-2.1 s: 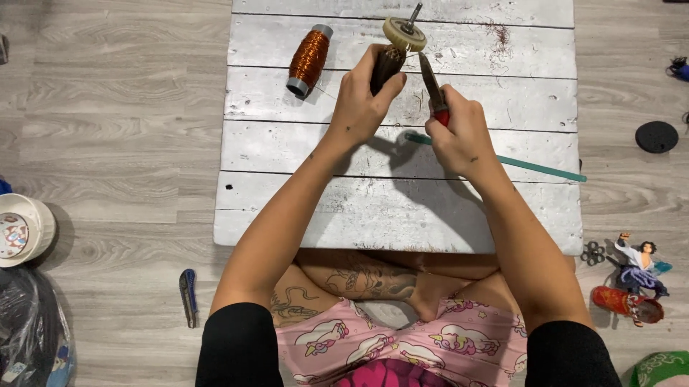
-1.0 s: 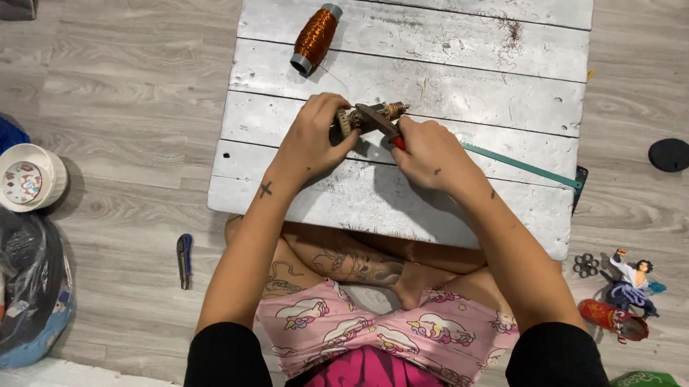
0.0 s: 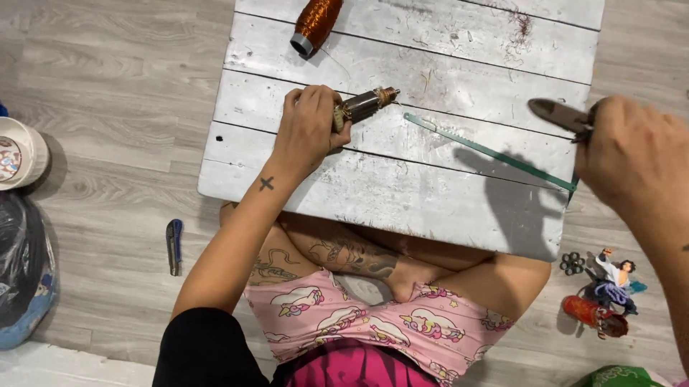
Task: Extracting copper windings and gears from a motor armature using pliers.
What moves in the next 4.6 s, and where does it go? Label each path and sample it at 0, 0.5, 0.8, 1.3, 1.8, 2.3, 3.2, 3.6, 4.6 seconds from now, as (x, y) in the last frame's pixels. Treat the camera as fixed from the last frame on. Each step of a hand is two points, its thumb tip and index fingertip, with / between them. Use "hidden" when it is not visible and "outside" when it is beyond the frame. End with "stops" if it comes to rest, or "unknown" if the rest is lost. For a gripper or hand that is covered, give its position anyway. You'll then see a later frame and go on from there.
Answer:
motor armature with cream gear wheel: (358, 106) (360, 108) (361, 98) (398, 76) (445, 69) (437, 54) (436, 41) (435, 44) (431, 40)
cutting pliers with red and black handles: (587, 126) (451, 97) (433, 92) (477, 55) (510, 63) (505, 60) (474, 76) stops
left hand: (347, 121)/(338, 100) (347, 121)/(342, 99) (345, 121)/(341, 87) (395, 101)/(402, 26) (428, 101)/(449, 17) (450, 76)/(437, 57) (447, 57)/(430, 36) (451, 66)/(426, 37) (442, 55)/(443, 29)
right hand: (599, 121)/(612, 122) (462, 87)/(468, 78) (447, 87)/(451, 75) (470, 64)/(472, 58) (457, 81)/(476, 36) (498, 65)/(495, 46) (466, 96)/(476, 67) (469, 98)/(475, 90) (467, 96)/(479, 86)

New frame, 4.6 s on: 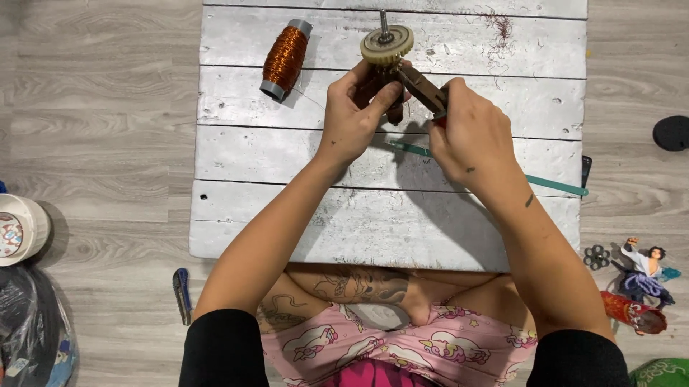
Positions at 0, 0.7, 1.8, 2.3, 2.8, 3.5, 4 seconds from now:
left hand: (402, 90)/(400, 62) (407, 97)/(383, 19) (404, 98)/(377, 13) (410, 103)/(386, 21) (404, 108)/(393, 34) (398, 88)/(377, 10) (403, 101)/(393, 32)
right hand: (439, 122)/(449, 112) (440, 122)/(450, 112) (439, 115)/(452, 96) (436, 118)/(447, 98) (439, 124)/(448, 115) (447, 117)/(459, 108) (436, 117)/(451, 91)

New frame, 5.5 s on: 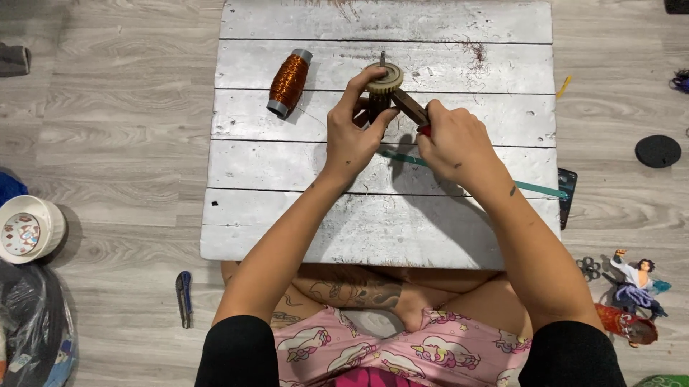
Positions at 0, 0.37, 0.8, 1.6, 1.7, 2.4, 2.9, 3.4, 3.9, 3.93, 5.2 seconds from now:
motor armature with cream gear wheel: (380, 102) (360, 94) (379, 109) (376, 105) (373, 104) (374, 113) (377, 106) (375, 103) (375, 107) (374, 107) (373, 118)
left hand: (394, 116)/(383, 70) (374, 103)/(352, 54) (391, 121)/(376, 63) (382, 123)/(381, 65) (389, 115)/(380, 62) (385, 129)/(387, 68) (385, 121)/(394, 71) (384, 126)/(374, 47) (386, 125)/(391, 60) (385, 125)/(390, 60) (383, 113)/(388, 63)
right hand: (427, 136)/(435, 132) (422, 142)/(428, 136) (430, 131)/(439, 110) (424, 143)/(432, 136) (422, 146)/(428, 140) (424, 144)/(431, 129) (423, 146)/(427, 144) (423, 144)/(417, 110) (425, 150)/(418, 106) (425, 148)/(419, 105) (423, 145)/(418, 125)

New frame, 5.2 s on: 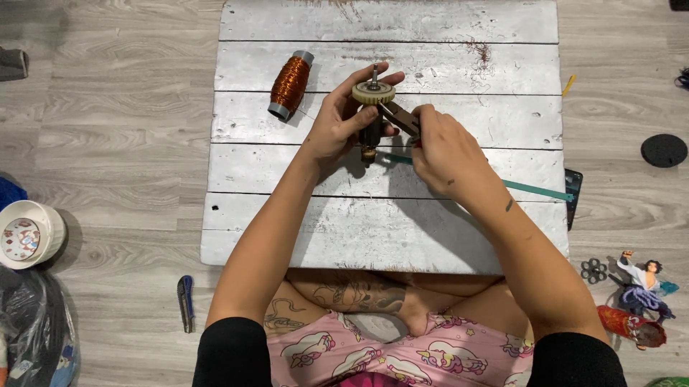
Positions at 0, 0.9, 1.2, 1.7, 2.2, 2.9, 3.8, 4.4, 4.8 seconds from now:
motor armature with cream gear wheel: (371, 119) (371, 117) (374, 115) (353, 124) (354, 128) (358, 129) (357, 133) stops
cutting pliers with red and black handles: (416, 127) (427, 121) (425, 125) (422, 129) (404, 145) (405, 143) (403, 144) (388, 146) (386, 147)
left hand: (381, 114)/(386, 64) (374, 104)/(375, 65) (381, 110)/(372, 64) (360, 99)/(346, 95) (353, 94)/(343, 107) (359, 93)/(335, 121) (336, 99)/(316, 141) (337, 97)/(322, 149) (340, 97)/(325, 154)
right hand: (422, 146)/(417, 125) (431, 140)/(429, 113) (433, 143)/(431, 107) (428, 142)/(427, 115) (416, 146)/(411, 117) (415, 148)/(415, 134) (418, 145)/(413, 137) (399, 144)/(399, 131) (405, 148)/(400, 132)

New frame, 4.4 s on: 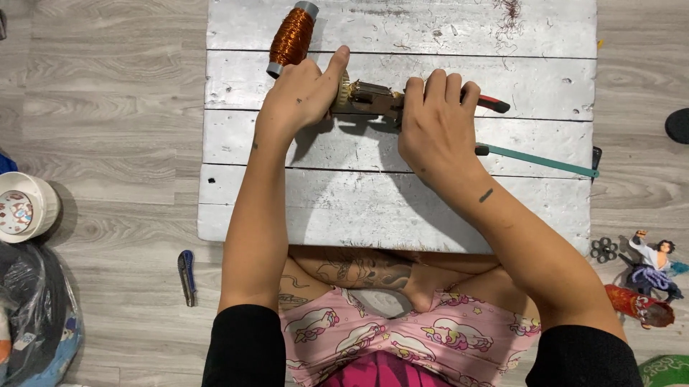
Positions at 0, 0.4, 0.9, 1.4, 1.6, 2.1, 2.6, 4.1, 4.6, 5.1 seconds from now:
motor armature with cream gear wheel: (367, 94) (369, 94) (375, 96) (374, 101) (378, 99) (379, 90) (381, 90) (390, 92) (375, 95) (381, 96)
cutting pliers with red and black handles: (403, 109) (401, 110) (399, 119) (412, 119) (414, 120) (426, 111) (431, 115) (428, 105) (423, 108) (428, 105)
left hand: (343, 48)/(326, 112) (346, 48)/(330, 118) (352, 52)/(332, 119) (347, 73)/(340, 120) (355, 63)/(354, 90) (387, 72)/(362, 100) (392, 68)/(358, 98) (374, 106)/(396, 52) (381, 65)/(357, 65) (367, 97)/(382, 55)
right hand: (417, 106)/(417, 89) (423, 111)/(419, 92) (422, 111)/(420, 104) (436, 118)/(431, 106) (434, 123)/(432, 101) (444, 124)/(449, 105) (452, 121)/(452, 104) (444, 114)/(449, 109) (437, 119)/(443, 109) (442, 115)/(447, 108)

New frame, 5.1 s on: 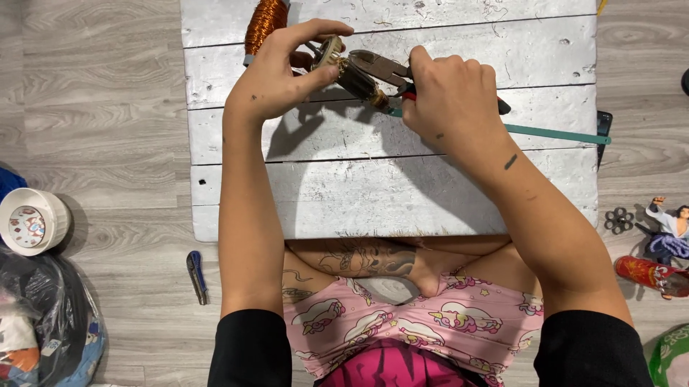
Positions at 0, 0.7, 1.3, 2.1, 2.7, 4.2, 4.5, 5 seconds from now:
cutting pliers with red and black handles: (409, 82) (437, 63) (418, 75) (426, 82) (428, 75) (425, 75) (425, 72) (425, 67)
left hand: (336, 81)/(348, 32) (327, 52)/(336, 47) (331, 72)/(348, 35) (349, 89)/(368, 36) (344, 84)/(367, 34) (342, 82)/(367, 29) (341, 83)/(363, 21) (338, 77)/(358, 14)
right hand: (425, 92)/(429, 83) (448, 74)/(455, 65) (426, 92)/(431, 57) (445, 94)/(443, 65) (450, 80)/(428, 31) (450, 81)/(423, 34) (448, 76)/(432, 48) (452, 69)/(427, 30)

